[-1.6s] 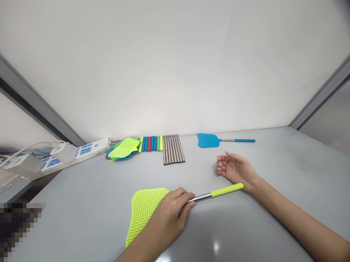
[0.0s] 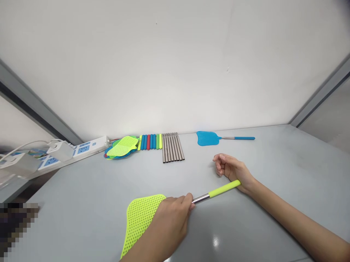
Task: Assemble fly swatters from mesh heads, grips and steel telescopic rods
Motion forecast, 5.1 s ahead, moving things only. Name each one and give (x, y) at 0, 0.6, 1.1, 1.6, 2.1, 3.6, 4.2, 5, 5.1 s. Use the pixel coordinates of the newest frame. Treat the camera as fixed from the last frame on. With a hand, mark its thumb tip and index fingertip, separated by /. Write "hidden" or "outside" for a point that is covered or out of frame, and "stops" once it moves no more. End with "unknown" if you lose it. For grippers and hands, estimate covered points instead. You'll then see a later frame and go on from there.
neon yellow-green fly swatter: (142, 214) (142, 218) (143, 219) (143, 218) (140, 218) (140, 189) (145, 190) (146, 184) (146, 183)
left hand: (190, 205)/(188, 216) (192, 209)/(192, 218) (193, 210)/(193, 219) (199, 208)/(192, 220) (197, 205)/(188, 218) (178, 190)/(176, 197) (183, 192)/(183, 199) (182, 189)/(184, 196) (182, 189)/(184, 196)
right hand: (221, 155)/(216, 161) (219, 161)/(212, 168) (218, 160)/(211, 170) (214, 167)/(213, 171) (214, 170)/(213, 171) (210, 182)/(210, 187) (186, 190)/(192, 198) (187, 187)/(189, 199) (188, 187)/(189, 198)

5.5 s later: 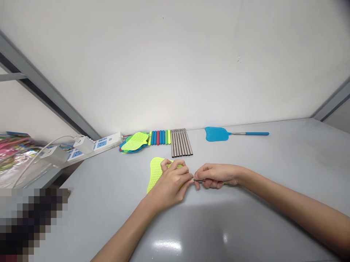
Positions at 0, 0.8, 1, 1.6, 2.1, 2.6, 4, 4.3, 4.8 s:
neon yellow-green fly swatter: (157, 172) (155, 170) (155, 171) (155, 179) (156, 178) (157, 174) (152, 172) stops
left hand: (191, 180)/(194, 185) (189, 178)/(192, 182) (189, 179)/(191, 182) (194, 182)/(196, 184) (193, 181)/(197, 183) (188, 179)/(191, 187) (183, 176)/(184, 184) stops

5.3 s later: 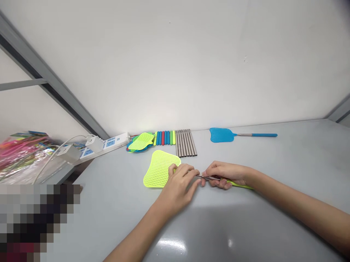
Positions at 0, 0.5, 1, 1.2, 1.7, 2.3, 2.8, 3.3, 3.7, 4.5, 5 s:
neon yellow-green fly swatter: (161, 170) (166, 165) (161, 168) (155, 177) (152, 189) (154, 197) (150, 193) (148, 192) (147, 190) (139, 199) (142, 190)
left hand: (197, 180)/(201, 178) (212, 192)/(212, 200) (197, 168)/(203, 184) (197, 169)/(197, 192) (201, 179)/(197, 203) (203, 182)/(196, 199) (200, 181)/(191, 199) (198, 179)/(188, 196) (196, 178)/(186, 195) (205, 183)/(205, 210) (202, 182)/(198, 203)
right hand: (204, 175)/(206, 186) (203, 173)/(210, 181) (202, 174)/(209, 182) (201, 180)/(209, 189) (204, 188)/(215, 197) (205, 186)/(216, 197) (207, 186)/(218, 195) (207, 185)/(218, 194) (208, 183)/(219, 193) (205, 192)/(215, 201) (204, 190)/(215, 200)

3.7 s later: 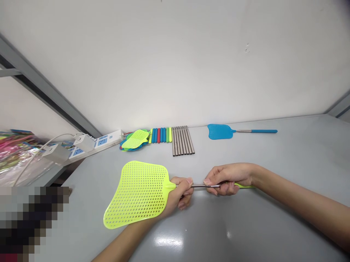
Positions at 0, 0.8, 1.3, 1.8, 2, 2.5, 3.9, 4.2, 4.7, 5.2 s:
neon yellow-green fly swatter: (139, 193) (130, 204) (133, 194) (131, 192) (130, 192) (128, 190) (129, 186) (129, 189) (123, 190) (115, 197)
left hand: (193, 178)/(182, 196) (203, 183)/(202, 212) (199, 183)/(194, 205) (197, 182)/(188, 200) (195, 179)/(188, 199) (188, 170)/(183, 196) (184, 165)/(180, 190) (189, 168)/(182, 191) (193, 173)/(183, 196) (198, 179)/(192, 206)
right hand: (205, 184)/(217, 194) (202, 194)/(213, 202) (201, 191)/(212, 202) (202, 187)/(212, 199) (203, 186)/(213, 198) (205, 183)/(214, 195) (206, 180)/(215, 190) (206, 179)/(216, 191) (203, 183)/(214, 195) (201, 189)/(212, 201)

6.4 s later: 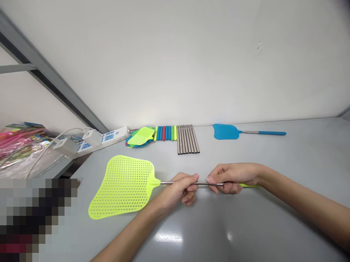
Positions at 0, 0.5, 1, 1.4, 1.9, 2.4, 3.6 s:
neon yellow-green fly swatter: (125, 186) (122, 182) (122, 182) (123, 182) (119, 187) (116, 185) (111, 191)
left hand: (199, 174)/(189, 193) (194, 171)/(183, 189) (194, 170)/(182, 189) (194, 170)/(182, 188) (198, 173)/(187, 192) (201, 175)/(192, 196) (202, 178)/(191, 199)

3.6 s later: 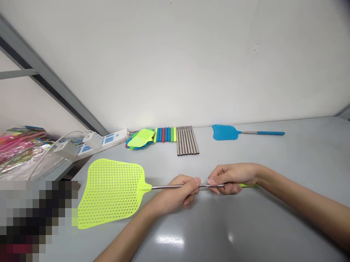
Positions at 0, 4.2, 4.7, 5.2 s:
neon yellow-green fly swatter: (111, 192) (114, 189) (113, 189) (103, 207)
left hand: (201, 179)/(191, 199) (195, 175)/(189, 190) (195, 174)/(188, 190) (188, 166)/(183, 186)

